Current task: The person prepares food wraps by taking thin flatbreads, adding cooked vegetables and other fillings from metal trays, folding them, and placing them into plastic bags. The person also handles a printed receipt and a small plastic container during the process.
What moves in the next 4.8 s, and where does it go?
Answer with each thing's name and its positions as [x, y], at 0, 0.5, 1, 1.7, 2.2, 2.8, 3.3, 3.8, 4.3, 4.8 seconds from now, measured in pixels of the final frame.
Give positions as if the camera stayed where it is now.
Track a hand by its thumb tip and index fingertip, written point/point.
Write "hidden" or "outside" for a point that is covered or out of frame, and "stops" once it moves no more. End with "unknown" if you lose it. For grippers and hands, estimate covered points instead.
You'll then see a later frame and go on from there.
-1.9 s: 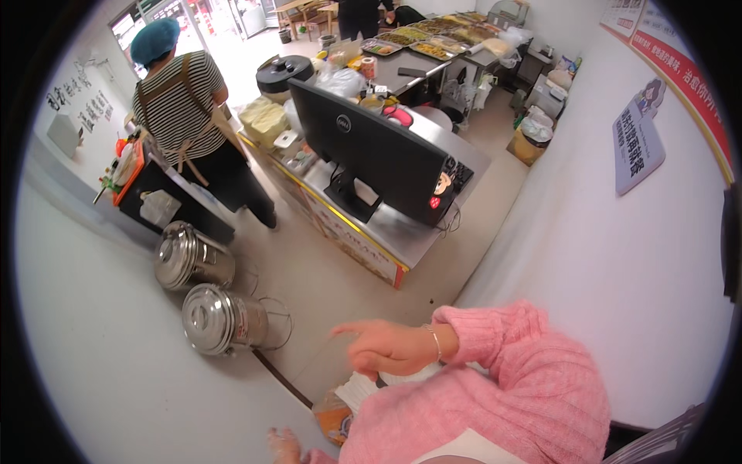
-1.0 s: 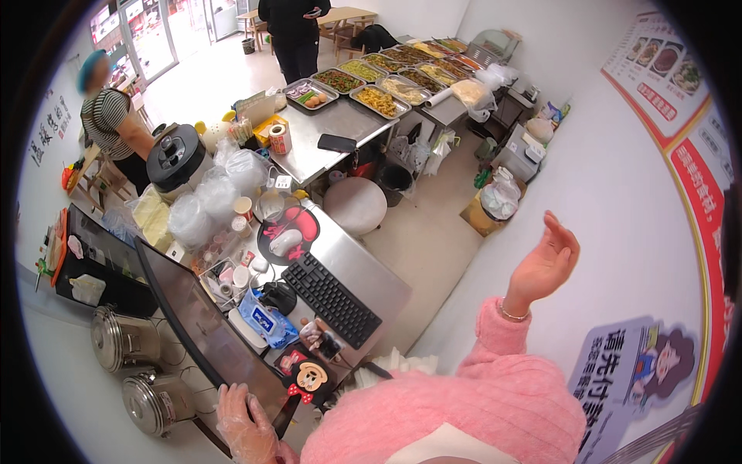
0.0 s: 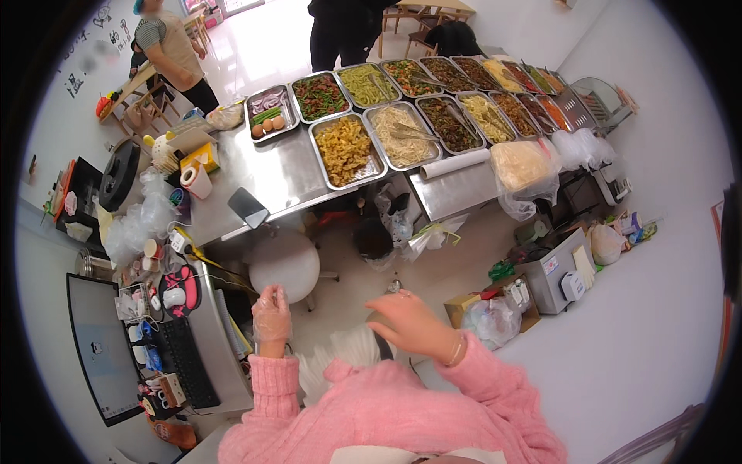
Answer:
thin flatbread: [523, 164] [523, 164] [523, 164] [523, 164] [523, 164] [523, 164] [515, 156] [520, 151] [522, 153] [529, 149]
large clear flatbread bag: [525, 177] [525, 177] [525, 177] [515, 182] [530, 153] [517, 172] [517, 169] [524, 158] [521, 156] [528, 158]
left hand: [281, 290]/[278, 290] [519, 193]/[514, 189] [504, 198]/[501, 194] [561, 198]/[559, 195] [510, 189]/[503, 186] [537, 179]/[535, 176] [533, 167]/[534, 168] [519, 144]/[519, 144] [524, 136]/[524, 131] [521, 153]/[521, 155]
right hand: [375, 328]/[371, 306] [614, 280]/[609, 281] [547, 182]/[547, 185] [556, 181]/[552, 177] [563, 131]/[565, 129] [545, 179]/[544, 173] [541, 179]/[541, 173] [532, 158]/[530, 160] [521, 152]/[523, 151] [534, 166]/[534, 161]

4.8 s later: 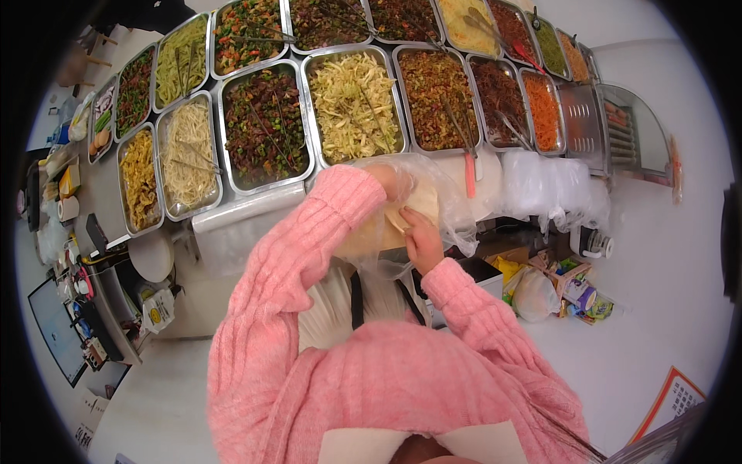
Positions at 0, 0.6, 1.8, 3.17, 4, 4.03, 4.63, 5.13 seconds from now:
thin flatbread: [403, 209] [487, 267] [97, 322] [82, 160] [93, 132] [93, 131] [95, 125] [96, 138]
large clear flatbread bag: [406, 213] [385, 226] [365, 224] stops
metal serving tongs: [195, 161] [195, 161] [228, 143] [150, 87] [128, 100] [124, 103] [103, 124] [125, 118]
left hand: [400, 196]/[405, 193] [385, 188]/[393, 188] [78, 311]/[79, 285] [70, 155]/[80, 139] [85, 122]/[97, 107] [86, 120]/[99, 105] [88, 114]/[100, 99] [81, 134]/[90, 120]
right hand: [406, 233]/[406, 229] [561, 289]/[575, 270] [247, 155]/[240, 139] [152, 97]/[151, 81] [129, 118]/[129, 103] [124, 122]/[124, 106] [102, 145]/[109, 130] [120, 139]/[131, 131]

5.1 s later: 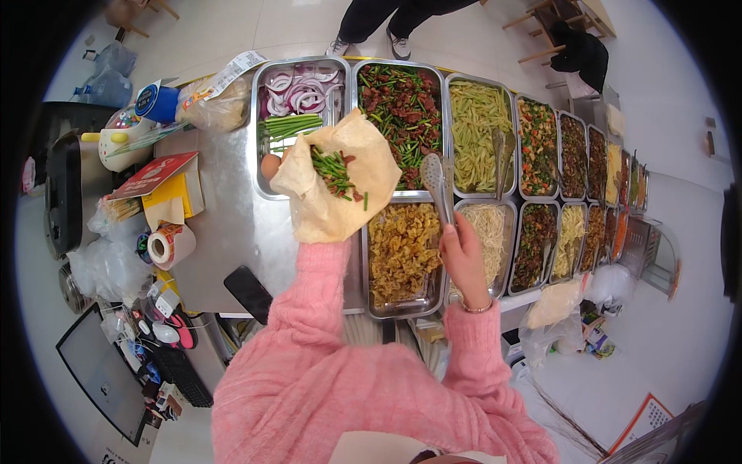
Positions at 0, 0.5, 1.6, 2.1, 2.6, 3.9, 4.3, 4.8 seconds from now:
thin flatbread: [336, 176] [295, 177] [360, 151] [361, 162] [306, 162] [387, 166] [386, 165] [331, 163]
metal serving tongs: [439, 191] [415, 172] [382, 165] [372, 172] [424, 136] [423, 170] [421, 179] [418, 136]
left hand: [291, 150]/[322, 132] [251, 153]/[287, 132] [331, 119]/[369, 109] [322, 122]/[364, 110] [261, 128]/[299, 111] [369, 118]/[401, 119] [375, 124]/[393, 124] [301, 119]/[333, 112]
right hand: [443, 227]/[442, 214] [413, 189]/[420, 195] [403, 205]/[410, 189] [391, 207]/[399, 192] [429, 152]/[439, 151] [431, 211]/[430, 202] [438, 213]/[437, 206] [426, 155]/[430, 165]

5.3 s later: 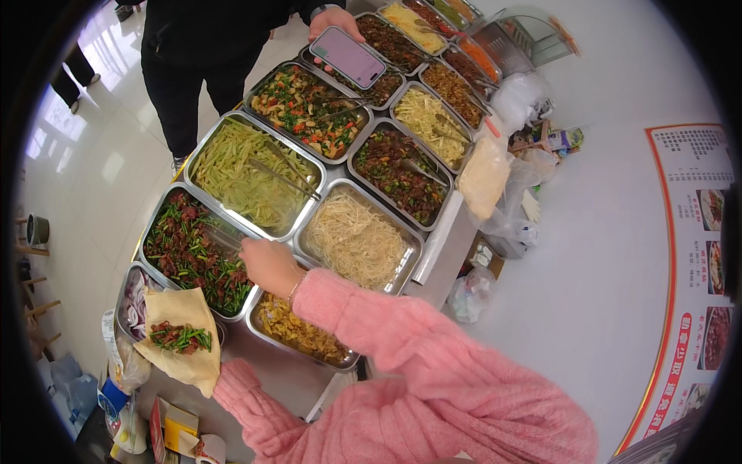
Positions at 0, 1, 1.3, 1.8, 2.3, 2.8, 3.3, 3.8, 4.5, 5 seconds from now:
thin flatbread: [181, 338] [187, 323] [173, 346] [177, 348] [176, 340] [176, 320] [171, 318] [170, 326] [176, 336] [168, 337]
metal serving tongs: [226, 234] [253, 264] [271, 253] [262, 250] [245, 255] [213, 306] [246, 301] [234, 292] [183, 298] [250, 239]
left hand: [147, 342]/[145, 320] [145, 333]/[152, 295] [140, 360]/[140, 324] [141, 363]/[142, 325] [141, 353]/[143, 316] [140, 326]/[143, 287] [135, 336]/[139, 288] [136, 333]/[137, 294] [137, 332]/[144, 300] [131, 340]/[138, 311]
right hand: [242, 257]/[252, 257] [282, 294]/[281, 279] [283, 270]/[286, 261] [275, 253]/[274, 250] [267, 258]/[270, 249] [248, 318]/[242, 305] [277, 327]/[273, 318] [261, 320]/[253, 306] [213, 308]/[207, 293] [270, 263]/[271, 242]

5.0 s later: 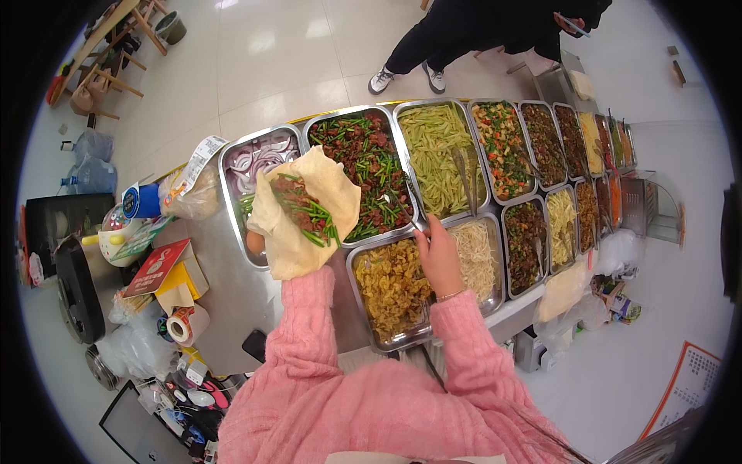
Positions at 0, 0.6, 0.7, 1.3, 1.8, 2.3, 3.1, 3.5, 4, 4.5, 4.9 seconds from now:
thin flatbread: [304, 210] [321, 209] [329, 208] [409, 234] [437, 252] [435, 258] [405, 250] [412, 222] [382, 220] [389, 246] [386, 250]
metal serving tongs: [415, 201] [389, 205] [389, 203] hidden hidden hidden hidden hidden hidden hidden hidden
left hand: [261, 180]/[293, 166] [292, 174]/[321, 158] [299, 168]/[334, 151] [436, 186]/[454, 193] [488, 212]/[495, 224] [448, 207]/[458, 212] [396, 225]/[423, 224] [399, 212]/[404, 202] [362, 218]/[392, 207] [381, 222]/[404, 230] [384, 232]/[401, 232]
right hand: [418, 230]/[428, 217] [391, 235]/[401, 222] [391, 233]/[400, 219] [424, 222]/[416, 200] [445, 242]/[435, 216] [460, 259]/[467, 226] [423, 305]/[431, 266] [457, 237]/[465, 221] [384, 243]/[394, 232] [428, 346]/[428, 345] [435, 345]/[433, 346]

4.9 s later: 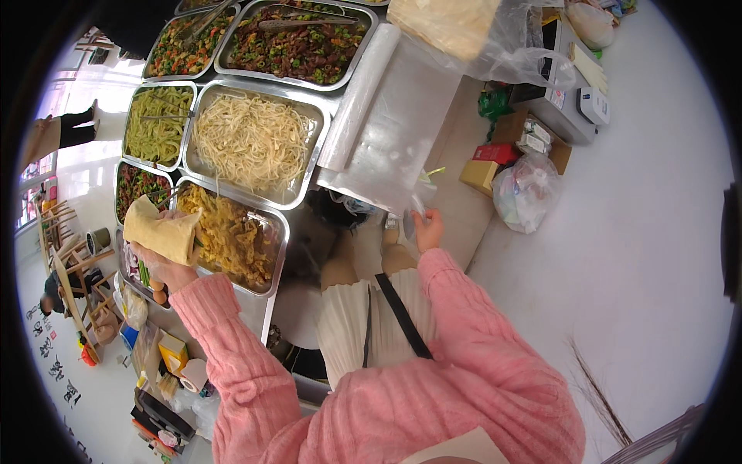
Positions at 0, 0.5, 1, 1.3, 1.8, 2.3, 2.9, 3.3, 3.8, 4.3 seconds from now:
thin flatbread: [161, 231] [164, 237] [163, 229] [149, 218] [203, 144] [340, 71] [313, 42] [272, 68] [137, 270] [153, 361]
small clear plastic bag: [403, 206] [413, 205] [438, 242] [469, 216] [351, 60] [397, 50] outside [318, 25] [162, 208] [221, 315]
left hand: [133, 234]/[156, 210] [133, 240]/[155, 213] [129, 233]/[150, 204] [112, 216]/[142, 179] [156, 133]/[201, 94] [292, 45]/[344, 40] [262, 21]/[327, 12] [225, 49]/[284, 40] [114, 272]/[120, 238] [146, 372]/[141, 347]
right hand: [418, 211]/[421, 213] [428, 208]/[431, 213] [458, 261]/[460, 255] [490, 217]/[484, 182] [441, 52]/[422, 48] [426, 37]/[397, 54] [358, 17]/[371, 9] [312, 46]/[314, 40] [184, 163]/[187, 147] [205, 287]/[220, 290]

